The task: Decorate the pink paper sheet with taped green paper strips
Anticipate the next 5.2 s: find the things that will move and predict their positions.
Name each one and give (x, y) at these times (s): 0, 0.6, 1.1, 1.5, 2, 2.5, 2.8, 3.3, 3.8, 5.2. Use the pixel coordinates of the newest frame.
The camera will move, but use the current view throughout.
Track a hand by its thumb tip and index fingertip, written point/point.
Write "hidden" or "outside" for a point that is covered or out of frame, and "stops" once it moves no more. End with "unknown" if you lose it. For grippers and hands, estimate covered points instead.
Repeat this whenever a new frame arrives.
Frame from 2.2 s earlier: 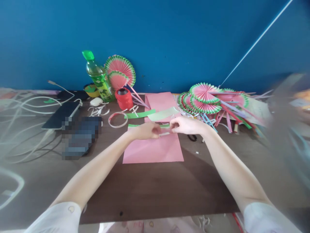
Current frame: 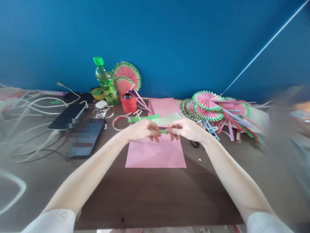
thin green paper strip: (163, 131) (164, 130) (162, 132) (162, 132) (162, 132) (163, 132) (163, 132) (164, 131) (152, 132) (162, 132)
left hand: (161, 135)/(160, 138) (155, 131)/(155, 134) (161, 135)/(163, 137) (161, 135)/(163, 138) (159, 135)/(164, 138) (160, 134)/(164, 138) (160, 134)/(164, 138) (159, 133)/(163, 135) (157, 129)/(159, 134) (161, 133)/(163, 135)
right hand: (167, 132)/(168, 136) (176, 121)/(174, 126) (167, 133)/(165, 137) (167, 134)/(167, 139) (169, 134)/(168, 139) (170, 135)/(168, 139) (170, 134)/(169, 140) (169, 130)/(166, 128) (173, 126)/(169, 129) (165, 133)/(167, 137)

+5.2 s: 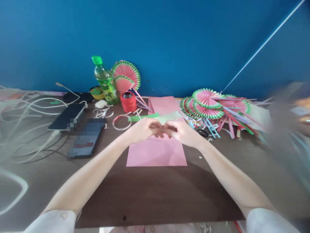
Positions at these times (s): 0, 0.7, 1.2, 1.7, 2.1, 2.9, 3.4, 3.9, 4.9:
thin green paper strip: (162, 130) (162, 129) (153, 127) (160, 132) (160, 133) (161, 132) (161, 131) (163, 130) (168, 128)
left hand: (161, 131)/(163, 133) (158, 130)/(158, 131) (152, 127)/(152, 128) (156, 132)/(158, 130) (161, 134)/(159, 132) (160, 132)/(161, 135) (160, 131)/(161, 135) (159, 130)/(160, 133) (113, 114)/(113, 114)
right hand: (165, 131)/(167, 135) (172, 128)/(170, 132) (205, 120)/(209, 125) (189, 112)/(184, 112) (163, 136)/(164, 139) (165, 134)/(162, 137) (165, 133)/(162, 136) (167, 133)/(163, 135) (173, 130)/(169, 131)

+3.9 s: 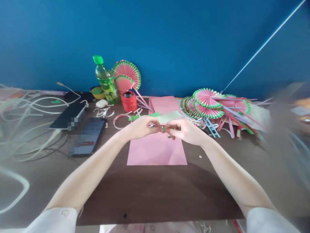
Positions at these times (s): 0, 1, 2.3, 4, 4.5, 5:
thin green paper strip: (163, 129) (169, 127) (165, 133) (162, 135) (150, 149) (152, 157)
left hand: (159, 129)/(161, 132) (114, 113)/(114, 113) (161, 135)/(164, 137) (124, 112)/(130, 112) (151, 144)/(150, 152) (142, 153)/(142, 158)
right hand: (168, 132)/(164, 134) (174, 129)/(170, 130) (169, 137)/(164, 141) (170, 137)/(166, 138) (161, 148)/(153, 150) (169, 148)/(165, 150)

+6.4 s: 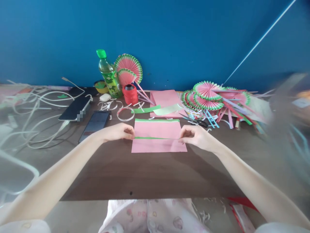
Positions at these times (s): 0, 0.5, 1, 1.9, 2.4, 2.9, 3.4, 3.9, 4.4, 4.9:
thin green paper strip: (157, 138) (158, 142) (161, 148) (160, 151) stops
left hand: (136, 139)/(133, 140) (135, 140)/(133, 141) (136, 146)/(135, 147) (136, 150)/(133, 150) (135, 152)/(132, 151) (136, 151)/(132, 149) (136, 151)/(131, 148) stops
right hand: (179, 141)/(181, 140) (182, 145)/(179, 144) (180, 148)/(181, 150) (181, 147)/(184, 150) (179, 150)/(183, 150) stops

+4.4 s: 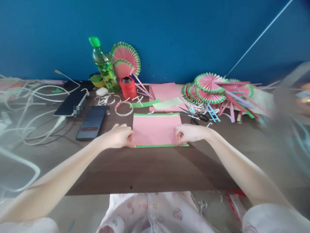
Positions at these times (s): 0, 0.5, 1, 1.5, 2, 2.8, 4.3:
thin green paper strip: (160, 146) (160, 146) (160, 146) (178, 146) (156, 145) stops
left hand: (136, 147)/(127, 143) (136, 147)/(127, 143) (135, 144)/(137, 141) (170, 163)/(177, 146) (169, 163)/(176, 146) unknown
right hand: (178, 145)/(181, 144) (179, 144)/(182, 144) (180, 143)/(183, 144) (179, 144)/(183, 145) (182, 143)/(187, 144) (181, 142)/(189, 137) (177, 144)/(183, 141)

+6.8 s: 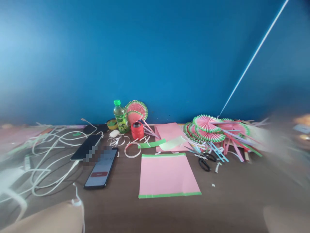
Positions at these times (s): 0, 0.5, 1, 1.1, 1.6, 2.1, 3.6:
wide pale green paper strip: (173, 144) (173, 144) (173, 144) (167, 148) (163, 149) (155, 149) (138, 132)
black-handled scissors: (204, 160) (204, 160) (204, 160) (204, 160) (204, 160) (204, 160) (167, 162)

